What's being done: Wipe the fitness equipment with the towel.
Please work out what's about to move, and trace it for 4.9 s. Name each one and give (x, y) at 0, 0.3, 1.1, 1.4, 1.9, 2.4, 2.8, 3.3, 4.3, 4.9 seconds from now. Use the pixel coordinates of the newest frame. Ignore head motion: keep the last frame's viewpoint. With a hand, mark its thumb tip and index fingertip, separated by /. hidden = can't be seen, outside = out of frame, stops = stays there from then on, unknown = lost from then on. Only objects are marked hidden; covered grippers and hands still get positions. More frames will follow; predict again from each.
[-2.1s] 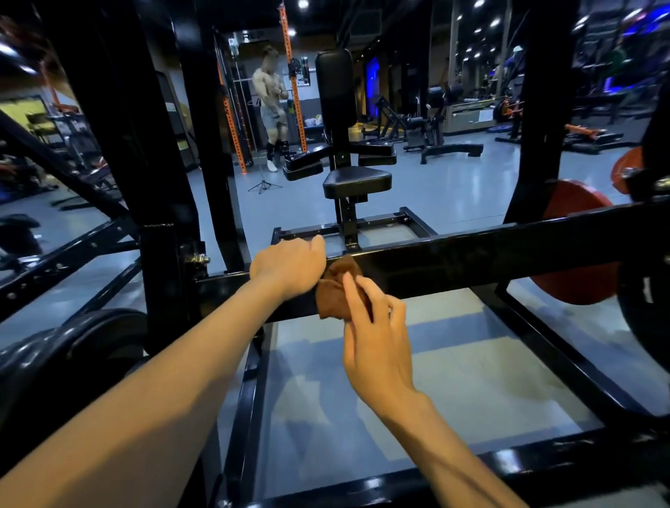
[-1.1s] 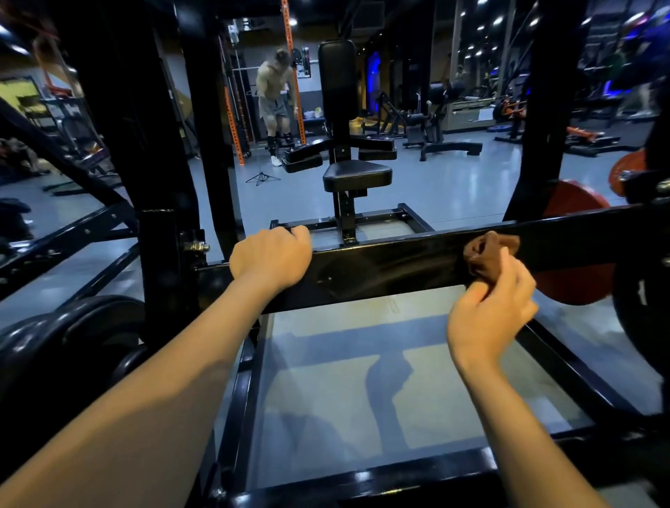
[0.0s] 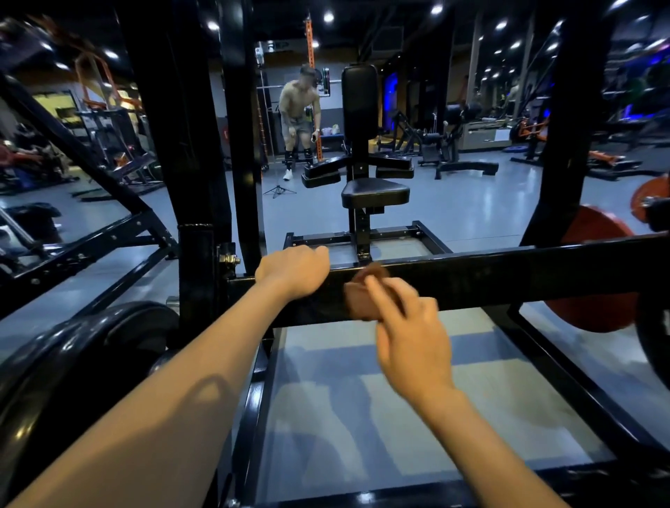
brown towel: (366, 293) (450, 279) (343, 298) (499, 281) (365, 305) (406, 287) (547, 286) (351, 288) (249, 312) (251, 306)
left hand: (315, 248)/(310, 274) (314, 248)/(309, 274) (312, 246)/(306, 273) (312, 247)/(307, 273) (312, 246)/(304, 275) (313, 245)/(306, 275) (312, 248)/(305, 276) (240, 252)/(239, 229) (227, 257)/(236, 250) (229, 257)/(235, 242)
right hand: (384, 322)/(374, 278) (438, 305)/(466, 273) (357, 327)/(354, 281) (496, 311)/(515, 272) (389, 331)/(372, 289) (405, 319)/(416, 275) (533, 318)/(563, 283) (351, 321)/(365, 274) (273, 347)/(251, 296) (269, 336)/(253, 288)

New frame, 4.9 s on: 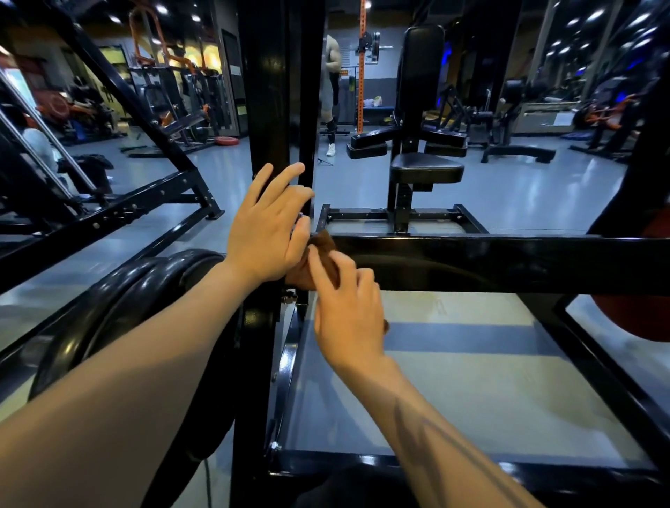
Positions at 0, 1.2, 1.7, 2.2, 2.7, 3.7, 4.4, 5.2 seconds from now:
brown towel: (315, 265) (451, 263) (500, 352) (471, 382) (484, 353) (463, 362) (449, 257) (347, 256)
left hand: (301, 214)/(305, 199) (311, 215)/(315, 210) (448, 306)/(461, 319) (454, 336)/(461, 335) (465, 335)/(451, 341) (457, 329)/(456, 324) (283, 228)/(254, 216) (249, 240)/(246, 224)
right hand: (328, 296)/(320, 247) (440, 291)/(469, 247) (489, 333)/(482, 299) (465, 340)/(477, 325) (486, 327)/(480, 330) (463, 319)/(443, 323) (435, 269)/(475, 236) (339, 252)/(372, 217)

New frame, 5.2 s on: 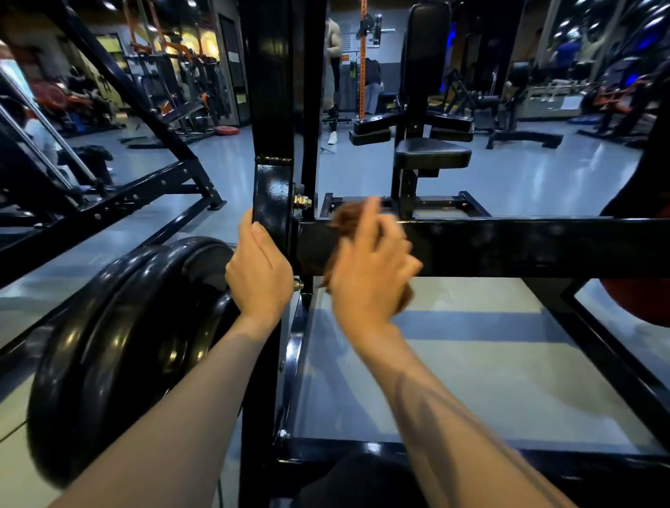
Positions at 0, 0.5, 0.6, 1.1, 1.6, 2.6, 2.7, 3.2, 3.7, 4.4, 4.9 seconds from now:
brown towel: (354, 241) (454, 236) (391, 235) (327, 245) (301, 215) (357, 230) (382, 230) (640, 228) (624, 229) outside outside
left hand: (252, 225)/(249, 209) (253, 225)/(252, 211) (254, 224)/(251, 209) (252, 225)/(254, 212) (251, 225)/(256, 215) (295, 225)/(282, 189) (333, 220)/(334, 190) (493, 168)/(464, 198) (504, 201)/(490, 222) (501, 200)/(493, 224) (525, 173)/(504, 211)
right hand: (346, 238)/(380, 200) (464, 228)/(511, 201) (396, 222)/(427, 183) (329, 182)/(336, 206) (299, 207)/(312, 212) (341, 226)/(358, 210) (376, 231)/(390, 209) (648, 226)/(664, 214) (622, 229)/(632, 207) outside outside

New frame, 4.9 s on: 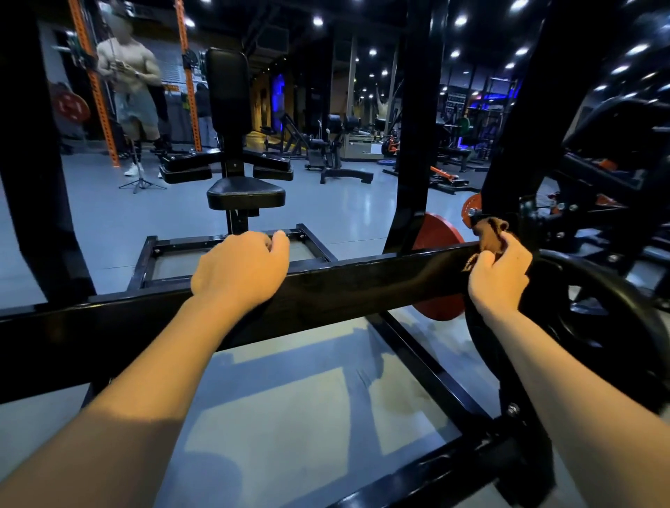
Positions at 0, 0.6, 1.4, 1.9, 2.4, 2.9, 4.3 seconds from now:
brown towel: (489, 239) (365, 395) (327, 413) (342, 391) (343, 393) (315, 400) (322, 424)
left hand: (275, 227)/(264, 267) (317, 377)/(326, 404) (317, 374)/(323, 385) (298, 366)/(313, 378) (316, 371)/(318, 360) (258, 359)/(263, 346) (291, 402)/(295, 392)
right hand: (493, 253)/(505, 236) (358, 357)/(355, 369) (344, 366)/(335, 364) (367, 344)/(352, 351) (375, 342)/(353, 349) (362, 354)/(338, 375) (342, 377)/(335, 377)

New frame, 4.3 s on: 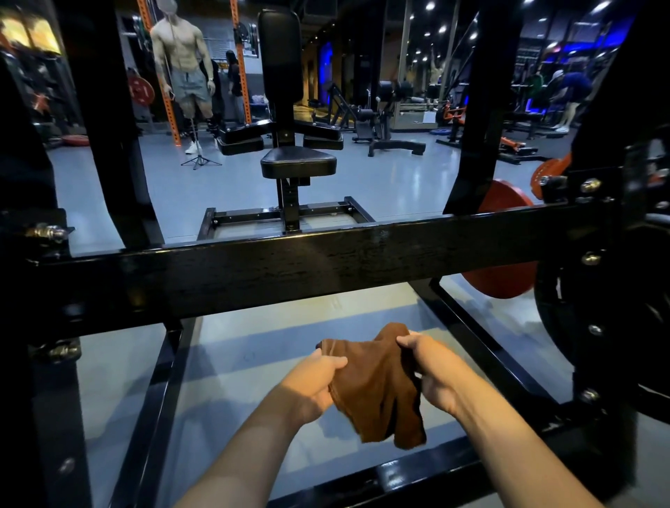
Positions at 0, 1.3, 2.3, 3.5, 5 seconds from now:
brown towel: (377, 385) (369, 370) (370, 372) (367, 371) (361, 389)
left hand: (346, 362)/(350, 353) (334, 340)/(334, 326) (335, 345)/(338, 329) (340, 348)/(335, 327) (346, 357)/(348, 348)
right hand: (399, 342)/(391, 341) (406, 341)/(402, 328) (405, 359)/(407, 336) (415, 351)/(402, 328) (371, 405)/(370, 372)

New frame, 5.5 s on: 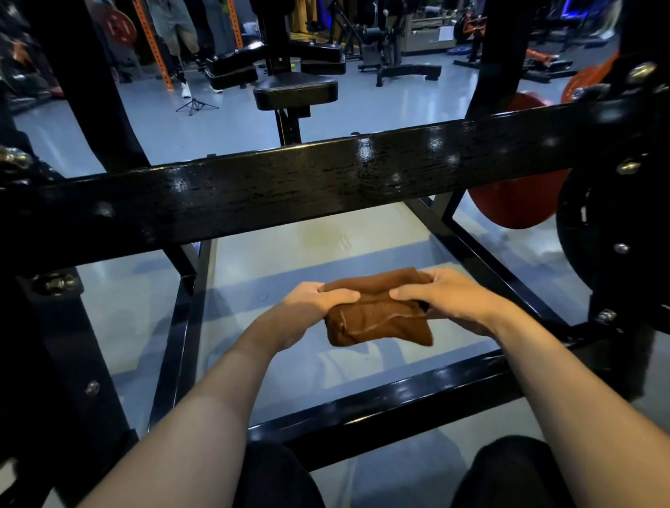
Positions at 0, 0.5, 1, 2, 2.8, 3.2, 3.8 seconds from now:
brown towel: (377, 308) (372, 284) (384, 298) (396, 315) (595, 296) (589, 325) (552, 331)
left hand: (361, 292)/(360, 297) (334, 292)/(345, 275) (382, 293)/(378, 309) (374, 273)/(376, 287) (453, 391)/(425, 365) (459, 415)/(433, 389) (450, 412)/(433, 388)
right hand: (391, 295)/(388, 293) (411, 291)/(395, 272) (425, 273)/(408, 256) (381, 279)/(380, 287) (604, 313)/(606, 278) (598, 341)/(603, 317) (543, 347)/(552, 326)

